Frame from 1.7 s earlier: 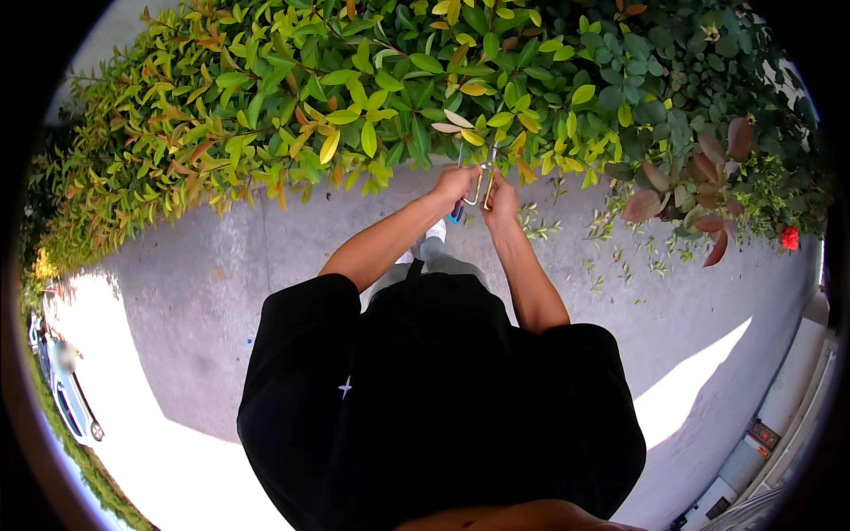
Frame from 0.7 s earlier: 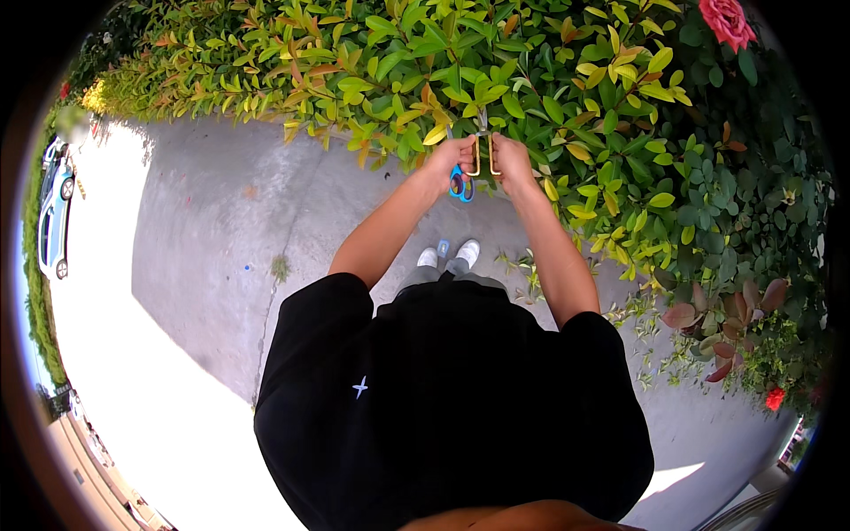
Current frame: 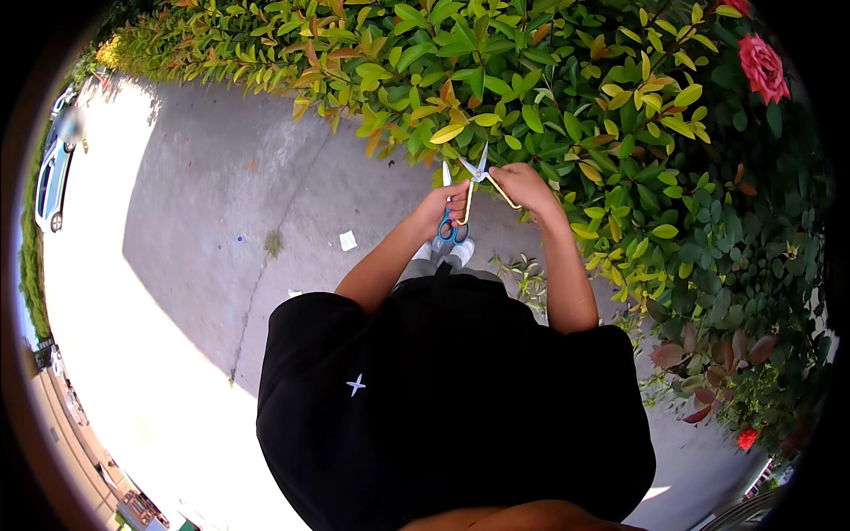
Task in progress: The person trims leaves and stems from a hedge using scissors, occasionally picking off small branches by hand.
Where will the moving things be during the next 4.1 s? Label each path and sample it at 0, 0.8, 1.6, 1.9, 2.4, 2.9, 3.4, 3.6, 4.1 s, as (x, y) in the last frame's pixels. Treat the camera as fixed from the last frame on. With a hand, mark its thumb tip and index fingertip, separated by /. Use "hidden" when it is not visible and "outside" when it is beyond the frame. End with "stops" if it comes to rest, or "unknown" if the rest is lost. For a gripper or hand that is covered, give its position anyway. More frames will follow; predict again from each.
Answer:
gold-handled scissors: (479, 178) (463, 160) (427, 139) (413, 94) (396, 119) (345, 113) (364, 94) (350, 118) (388, 60)
blue-handled scissors: (450, 212) (434, 193) (394, 180) (388, 128) (376, 151) (308, 136) (347, 125) (321, 152) (367, 89)
left hand: (465, 180)/(454, 198) (449, 162)/(436, 179) (408, 139)/(398, 160) (404, 93)/(392, 108) (384, 110)/(380, 128) (334, 109)/(316, 123) (355, 88)/(354, 101) (339, 113)/(334, 129) (380, 57)/(377, 69)
right hand: (491, 170)/(499, 190) (475, 149)/(479, 167) (443, 128)/(447, 147) (423, 90)/(420, 100) (412, 111)/(401, 120) (362, 104)/(372, 116) (376, 88)/(364, 93) (370, 115)/(366, 128) (402, 54)/(392, 58)

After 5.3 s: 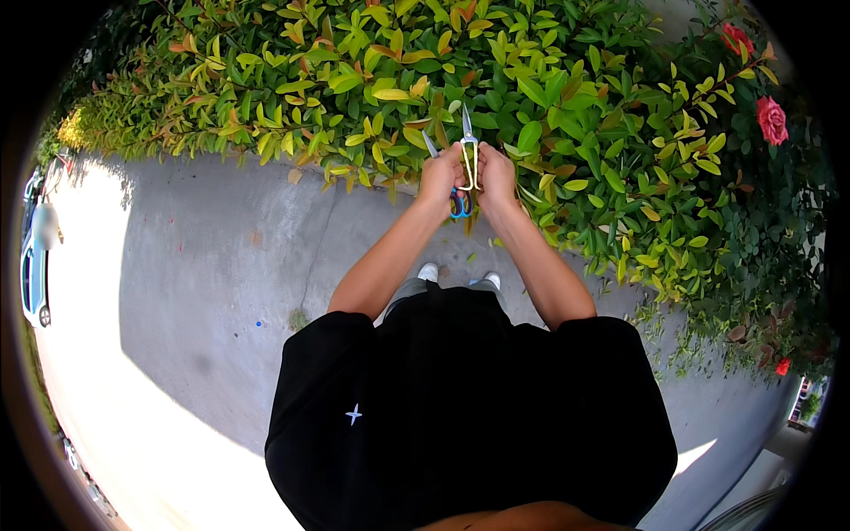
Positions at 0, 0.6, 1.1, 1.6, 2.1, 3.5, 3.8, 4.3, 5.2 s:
gold-handled scissors: (469, 149) (535, 127) (526, 175) (537, 125) (555, 170) (538, 248) (511, 256) (513, 223) (466, 205)
blue-handled scissors: (452, 187) (506, 144) (475, 187) (509, 146) (524, 186) (513, 241) (486, 244) (458, 226) (456, 202)
left hand: (458, 144)/(460, 159) (528, 113)/(524, 123) (514, 168)/(494, 175) (530, 114)/(528, 126) (551, 158)/(551, 173) (529, 237)/(526, 255) (506, 236)/(497, 256) (492, 232)/(489, 228) (460, 213)/(448, 212)
right hand: (485, 139)/(474, 149) (548, 122)/(540, 123) (546, 174)/(557, 193) (548, 123)/(537, 121) (570, 172)/(559, 167) (549, 252)/(544, 267) (524, 265)/(515, 266) (509, 290)/(502, 289) (467, 321)/(461, 319)

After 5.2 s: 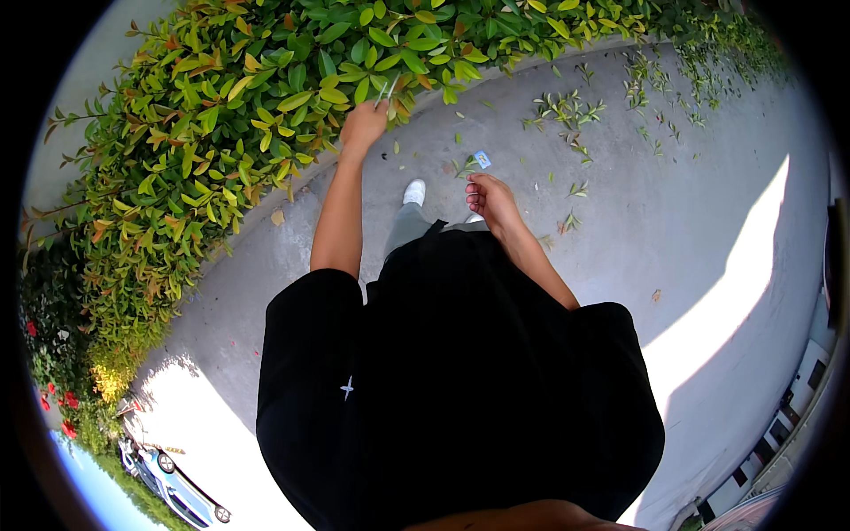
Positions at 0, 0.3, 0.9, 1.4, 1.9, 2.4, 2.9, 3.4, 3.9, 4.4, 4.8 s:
gold-handled scissors: (386, 96) (430, 135) (390, 136) (390, 114) (400, 124) (395, 97) (429, 106) (407, 112) (407, 90) (417, 103) (424, 87)
blue-handled scissors: (377, 101) (414, 128) (358, 131) (342, 151) (352, 151) (355, 153) (363, 146) (371, 142) (364, 138) (379, 127) (384, 115)
left hand: (387, 104)/(381, 115) (427, 129)/(422, 147) (366, 122)/(371, 144) (351, 133)/(355, 152) (355, 124)/(360, 141) (358, 125)/(362, 142) (372, 121)/(372, 136) (376, 113)/(378, 130) (369, 113)/(370, 128) (386, 98)/(384, 113) (395, 87)/(393, 104)
right hand: (474, 177)/(468, 180) (437, 157)/(436, 154) (377, 151)/(381, 150) (378, 103)/(386, 123) (384, 120)/(394, 140) (383, 89)/(417, 88) (417, 96)/(422, 118) (390, 112)/(421, 105) (392, 84)/(408, 105) (400, 87)/(415, 108) (412, 73)/(417, 98)

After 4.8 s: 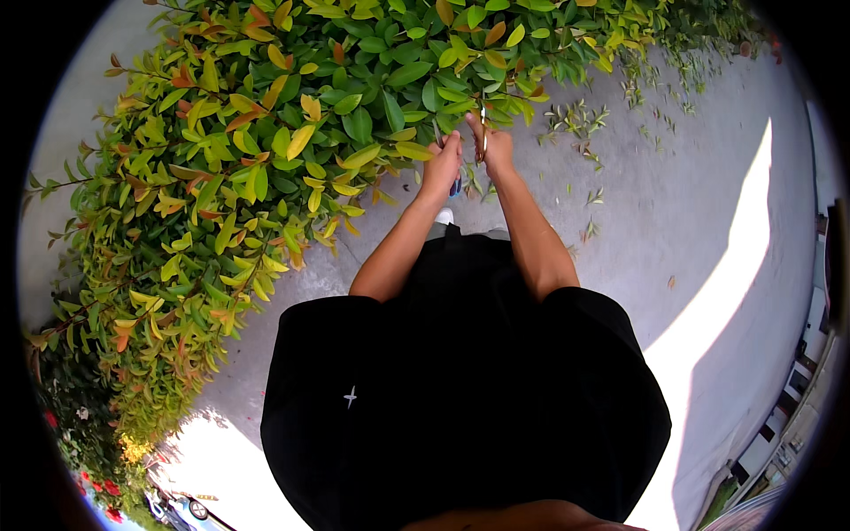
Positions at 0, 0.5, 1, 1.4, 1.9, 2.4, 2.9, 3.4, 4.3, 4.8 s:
gold-handled scissors: (483, 130) (497, 136) (516, 141) (507, 138) (519, 123) (507, 151) (501, 132) (511, 137) (494, 148) (553, 114)
blue-handled scissors: (449, 165) (464, 167) (480, 153) (483, 149) (475, 154) (472, 161) (467, 162) (467, 162) (466, 163) (505, 121)
left hand: (457, 133)/(457, 153) (474, 136)/(473, 154) (487, 124)/(488, 142) (488, 120)/(488, 137) (479, 123)/(481, 142) (477, 128)/(479, 147) (470, 129)/(472, 147) unknown
right hand: (469, 116)/(475, 142) (484, 123)/(489, 144) (507, 128)/(507, 149) (493, 129)/(499, 148) (508, 112)/(515, 138) (496, 136)/(496, 157) (497, 115)/(491, 136) (502, 121)/(498, 142) (485, 126)/(483, 144) (538, 106)/(552, 122)

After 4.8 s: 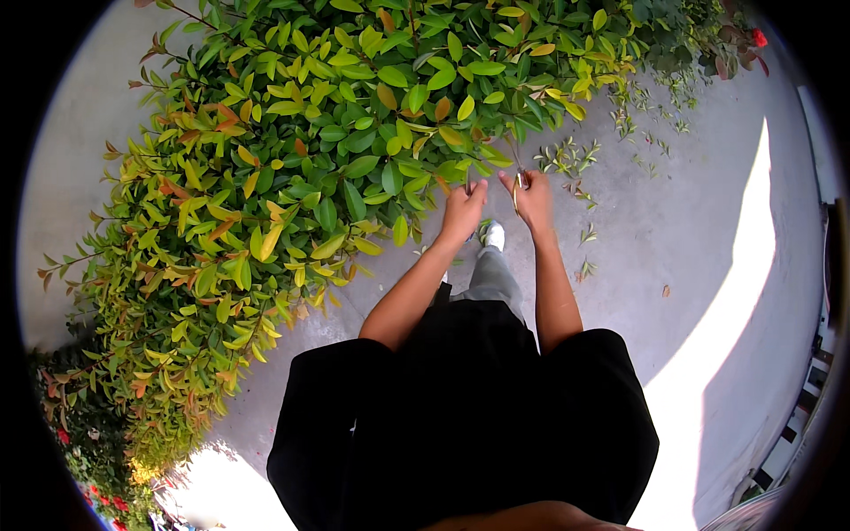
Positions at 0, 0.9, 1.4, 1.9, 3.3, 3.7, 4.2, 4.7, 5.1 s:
gold-handled scissors: (518, 178) (499, 81) (414, 56) (451, 63) (470, 95) (485, 64) (606, 68) (592, 41) (529, 13)
blue-handled scissors: (467, 192) (433, 130) (358, 109) (391, 26) (322, 59) (336, 84) (544, 101) outside outside
green leafy sprig: hidden hidden hidden (378, 21) (331, 46) (293, 55) (572, 127) hidden hidden
left hand: (481, 184)/(479, 205) (449, 106)/(457, 125) (387, 86)/(358, 84) (411, 26)/(394, 31) (329, 38)/(328, 64) (319, 36)/(333, 52) (557, 111)/(541, 107) outside outside
right hand: (501, 173)/(519, 185) (492, 97)/(515, 76) (423, 61)/(433, 54) (445, 83)/(469, 68) (447, 93)/(479, 113) (490, 56)/(471, 82) (602, 63)/(589, 80) (593, 34)/(577, 53) (534, 1)/(515, 20)

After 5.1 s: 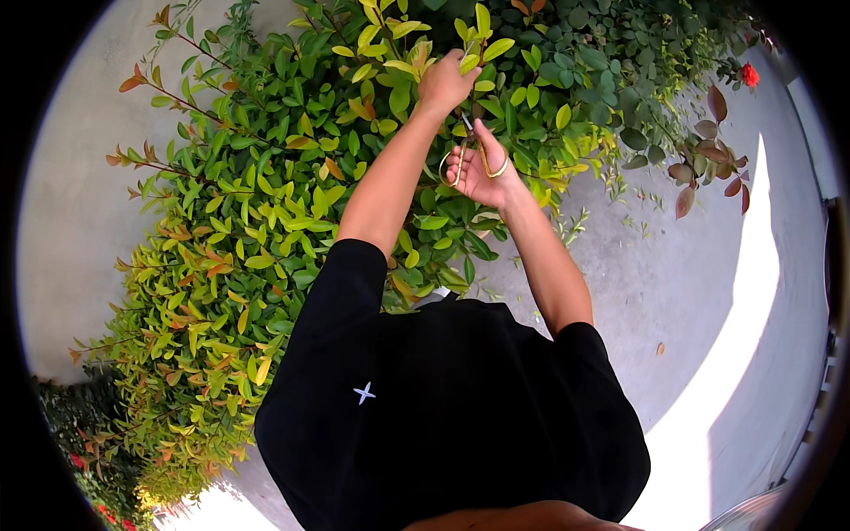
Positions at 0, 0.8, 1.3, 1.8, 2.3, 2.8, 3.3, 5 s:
gold-handled scissors: (471, 139) (470, 132) (461, 130) (512, 152) (572, 187) (484, 146) (416, 127) (392, 106)
blue-handled scissors: (464, 60) (476, 63) (452, 71) (429, 72) (406, 74) (383, 77) (413, 77) (367, 47)
yellow-green leafy sprig: (479, 44) (478, 47) (454, 50) (482, 69) (596, 202) hidden hidden hidden
long red-stemmed leafy shoot: (384, 25) (384, 25) (384, 25) (384, 25) (384, 25) (384, 25) (380, 30) (337, 4)
left hand: (479, 72)/(458, 56) (491, 71)/(479, 65) (468, 79)/(453, 79) (492, 90)/(481, 88) (553, 172)/(552, 180) (418, 90)/(375, 62) (429, 75)/(416, 79) (378, 47)/(375, 57)
right hand: (478, 121)/(457, 153) (479, 118)/(457, 139) (460, 115)/(454, 139) (526, 142)/(493, 159) (577, 194)/(547, 200) (500, 130)/(471, 149) (427, 104)/(406, 129) (394, 84)/(393, 104)

